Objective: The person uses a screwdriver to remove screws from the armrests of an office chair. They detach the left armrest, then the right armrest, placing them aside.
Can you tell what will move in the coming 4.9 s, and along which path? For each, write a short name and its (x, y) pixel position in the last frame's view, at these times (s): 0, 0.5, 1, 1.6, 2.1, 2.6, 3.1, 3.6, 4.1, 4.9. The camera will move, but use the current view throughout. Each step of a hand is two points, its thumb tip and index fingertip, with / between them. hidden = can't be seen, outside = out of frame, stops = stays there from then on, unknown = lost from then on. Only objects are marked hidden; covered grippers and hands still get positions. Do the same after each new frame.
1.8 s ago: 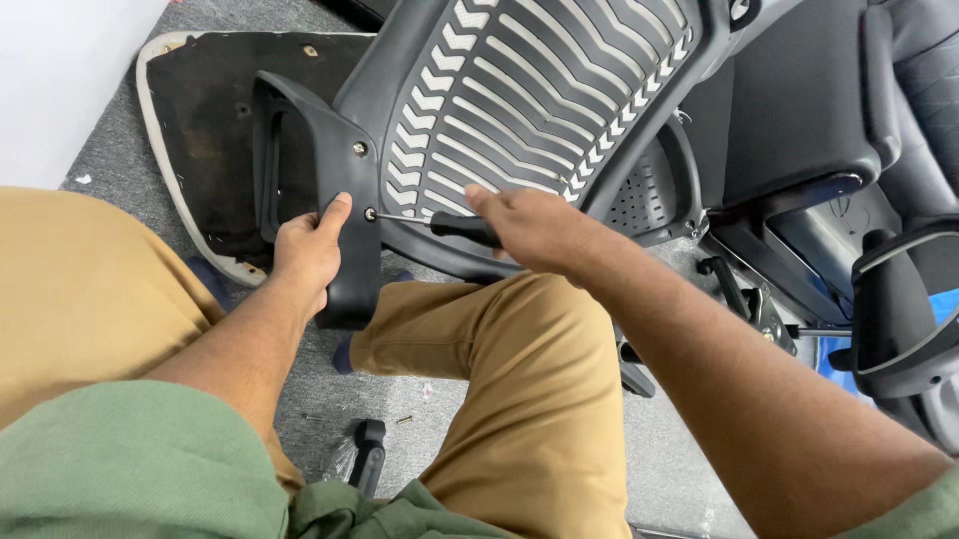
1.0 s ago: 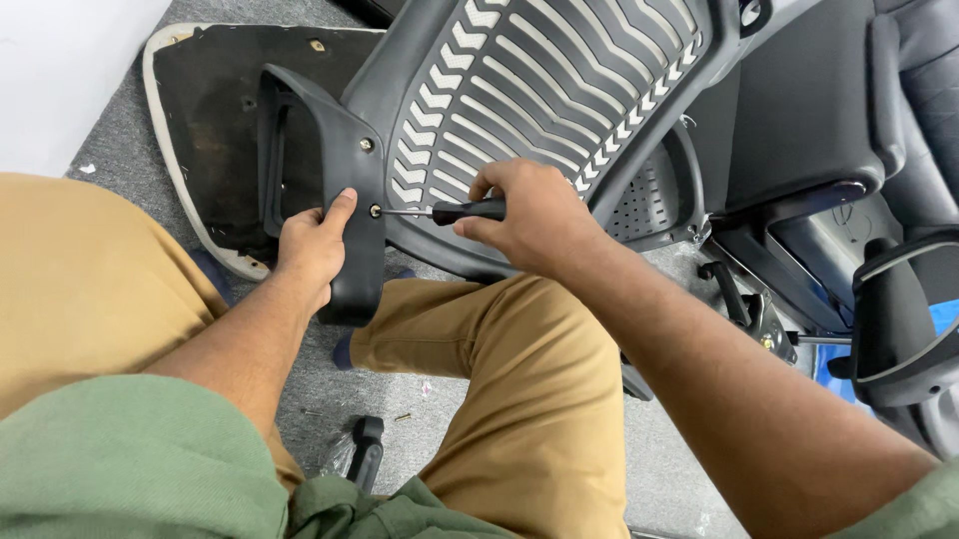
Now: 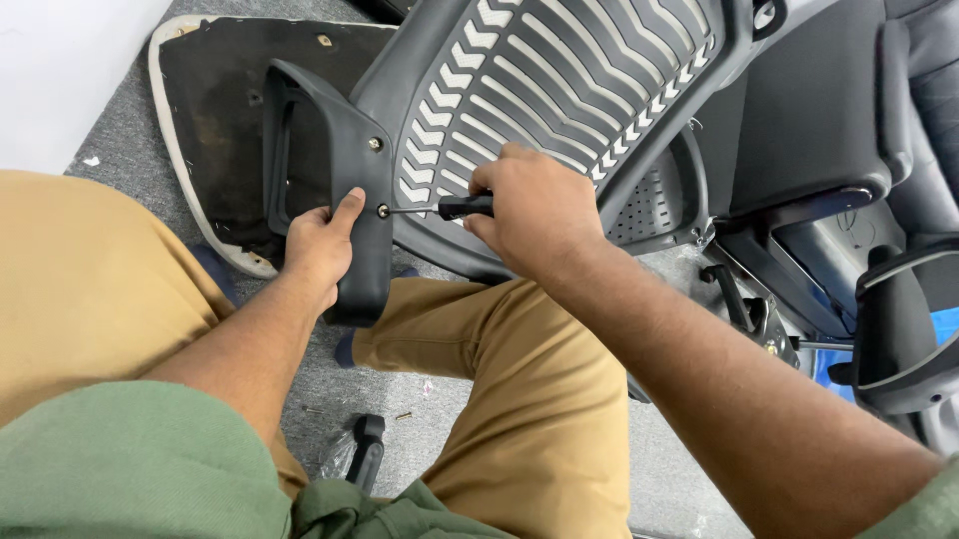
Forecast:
black-handled screwdriver: (454, 208) (461, 220) (463, 213) (455, 225) (463, 229) (457, 220) (461, 231) (460, 231) (458, 229) (442, 194)
right hand: (468, 228)/(480, 199) (469, 200)/(487, 243) (479, 215)/(494, 220) (462, 249)/(488, 216) (490, 206)/(491, 263) (476, 237)/(490, 218) (501, 218)/(488, 239) (484, 233)/(492, 251) (484, 249)/(503, 243) (455, 209)/(458, 239)

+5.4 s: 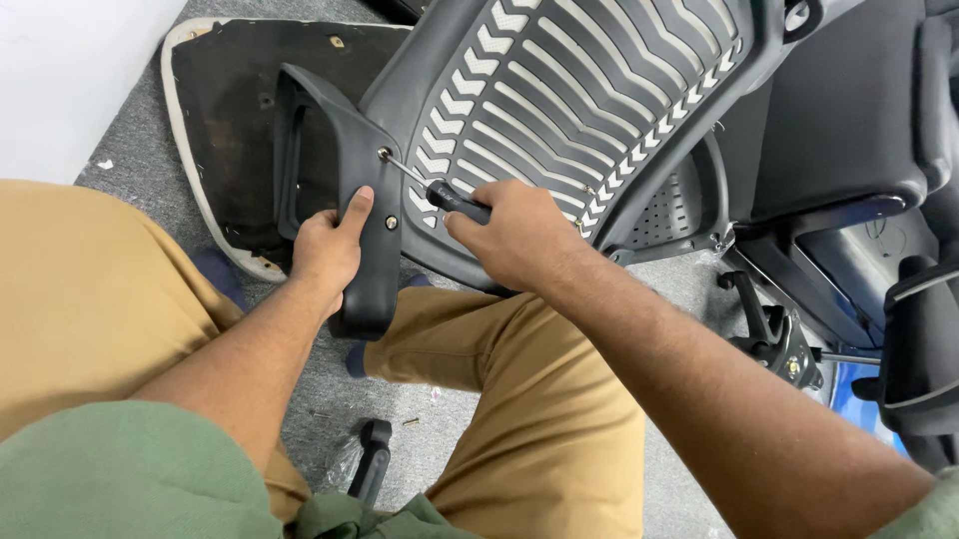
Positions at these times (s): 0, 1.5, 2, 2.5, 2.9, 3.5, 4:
black-handled screwdriver: (445, 196) (455, 220) (447, 225) (452, 227) (456, 217) (457, 205) (450, 213)
black plastic chair armrest: (345, 184) (346, 200) (336, 204) (337, 223) stops
left hand: (365, 192)/(366, 221) (367, 183)/(368, 213) (353, 147)/(336, 209) (354, 175)/(363, 243) (366, 179)/(369, 235) (369, 178)/(360, 230) (361, 174)/(362, 229)
right hand: (453, 225)/(475, 228) (479, 231)/(462, 260) (456, 244)/(453, 277) (470, 229)/(469, 274) (467, 223)/(481, 264) (474, 232)/(508, 224) (475, 201)/(482, 245)

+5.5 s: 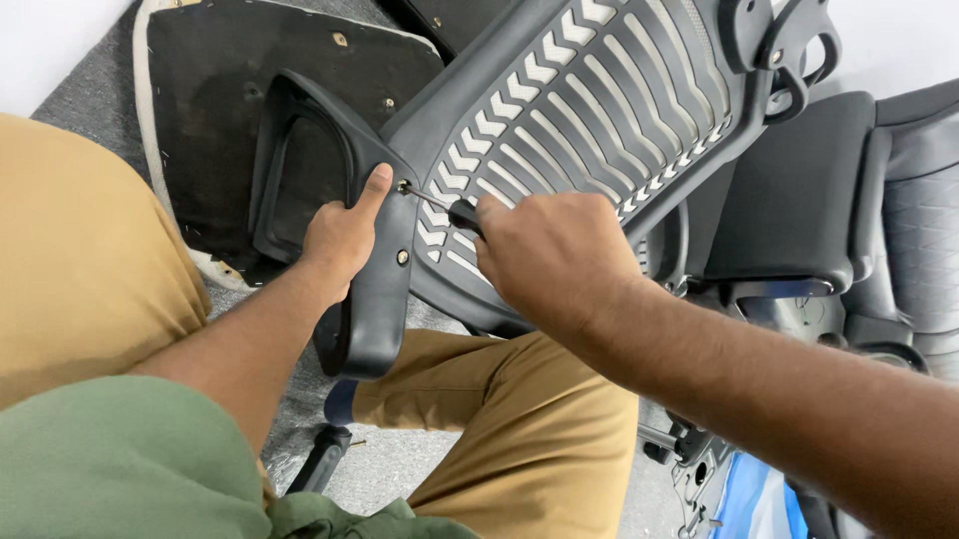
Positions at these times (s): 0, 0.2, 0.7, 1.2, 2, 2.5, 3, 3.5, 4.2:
left hand: (385, 171)/(352, 217) (383, 169)/(355, 218) (376, 165)/(353, 216) stops
right hand: (483, 238)/(514, 232) (496, 265)/(518, 227) (518, 210)/(504, 258) (484, 230)/(494, 272) (497, 198)/(506, 240) (496, 197)/(487, 251) (475, 249)/(510, 242) (497, 199)/(507, 247) (496, 206)/(503, 245)

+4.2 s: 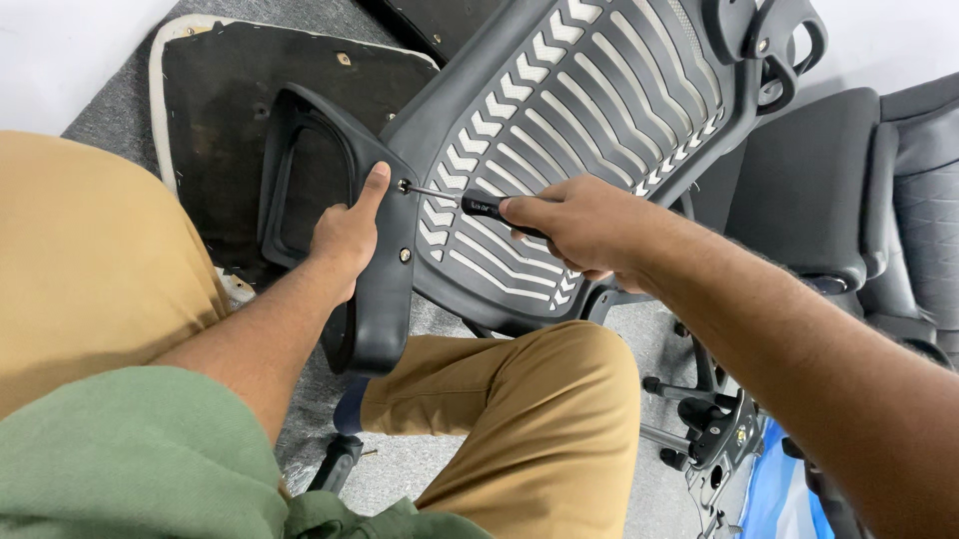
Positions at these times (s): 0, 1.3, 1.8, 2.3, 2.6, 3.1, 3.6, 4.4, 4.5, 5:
black-handled screwdriver: (478, 204) (470, 203) (467, 194) (468, 192) (462, 194) (466, 202) (473, 194) (475, 181) (469, 187) (474, 174)
left hand: (382, 169)/(356, 218) (381, 167)/(357, 218) (380, 165)/(360, 218) (384, 169)/(356, 218) (387, 167)/(357, 216) (378, 164)/(369, 220) (382, 167)/(369, 224) (380, 162)/(372, 222) (380, 164)/(372, 221) (374, 166)/(380, 232)
right hand: (503, 206)/(511, 244) (484, 214)/(506, 227) (485, 192)/(503, 236) (501, 187)/(506, 222) (477, 205)/(497, 204) (512, 203)/(511, 220) (491, 190)/(513, 239) (493, 221)/(513, 180) (484, 215)/(507, 201) (491, 172)/(500, 181)

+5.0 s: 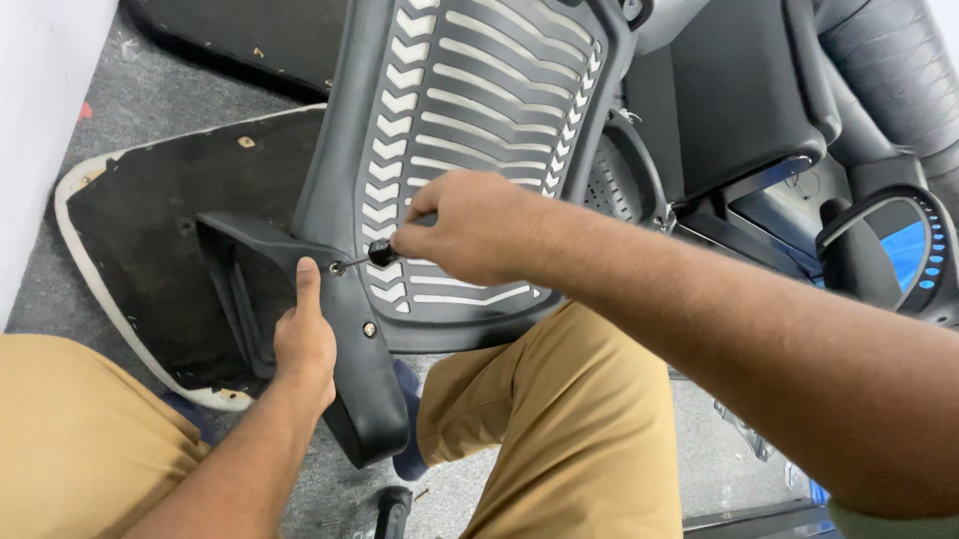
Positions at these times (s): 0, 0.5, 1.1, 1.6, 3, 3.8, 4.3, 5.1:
black-handled screwdriver: (385, 250) (377, 267) (389, 254) (379, 263) (366, 266) (387, 266) (379, 281) (395, 280)
left hand: (303, 263)/(340, 314) (308, 263)/(331, 313) (308, 266)/(323, 316) (313, 267)/(332, 310) (316, 269)/(335, 313) (320, 269)/(333, 312) (318, 272)/(328, 318) (322, 278)/(331, 319)
right hand: (397, 246)/(415, 242) (391, 292)/(397, 264) (398, 237)/(439, 268) (395, 262)/(449, 273) (400, 262)/(381, 263) (403, 284)/(432, 267) (388, 271)/(415, 277) (417, 288)/(456, 291)

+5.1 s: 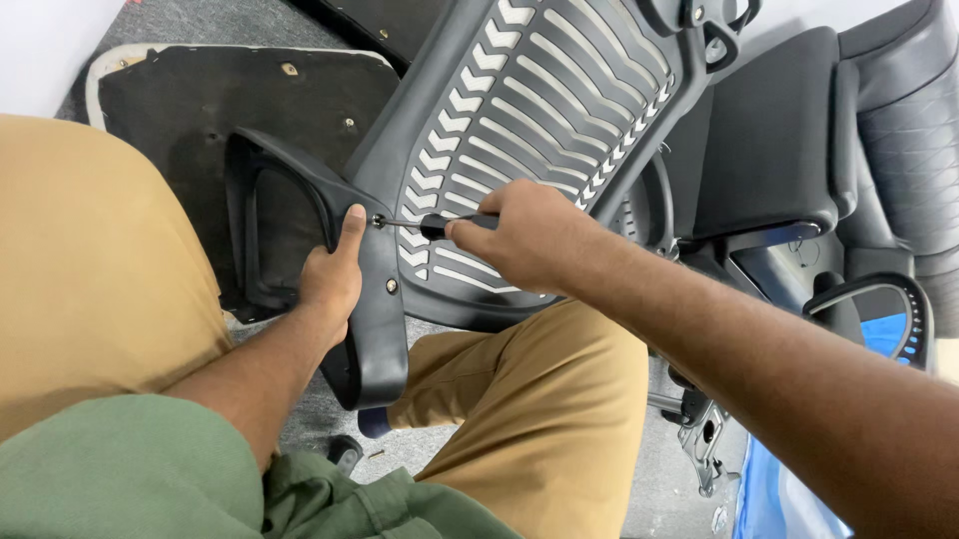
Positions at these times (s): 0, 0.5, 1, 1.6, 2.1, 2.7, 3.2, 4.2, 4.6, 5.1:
right hand: (456, 237)/(490, 253) (461, 268)/(468, 221) (457, 203)/(485, 255) (446, 250)/(466, 235) (446, 227)/(489, 244) (471, 227)/(493, 223) (462, 257)/(466, 220) (450, 215)/(480, 237) (479, 252)/(474, 207) (467, 199)/(488, 237)

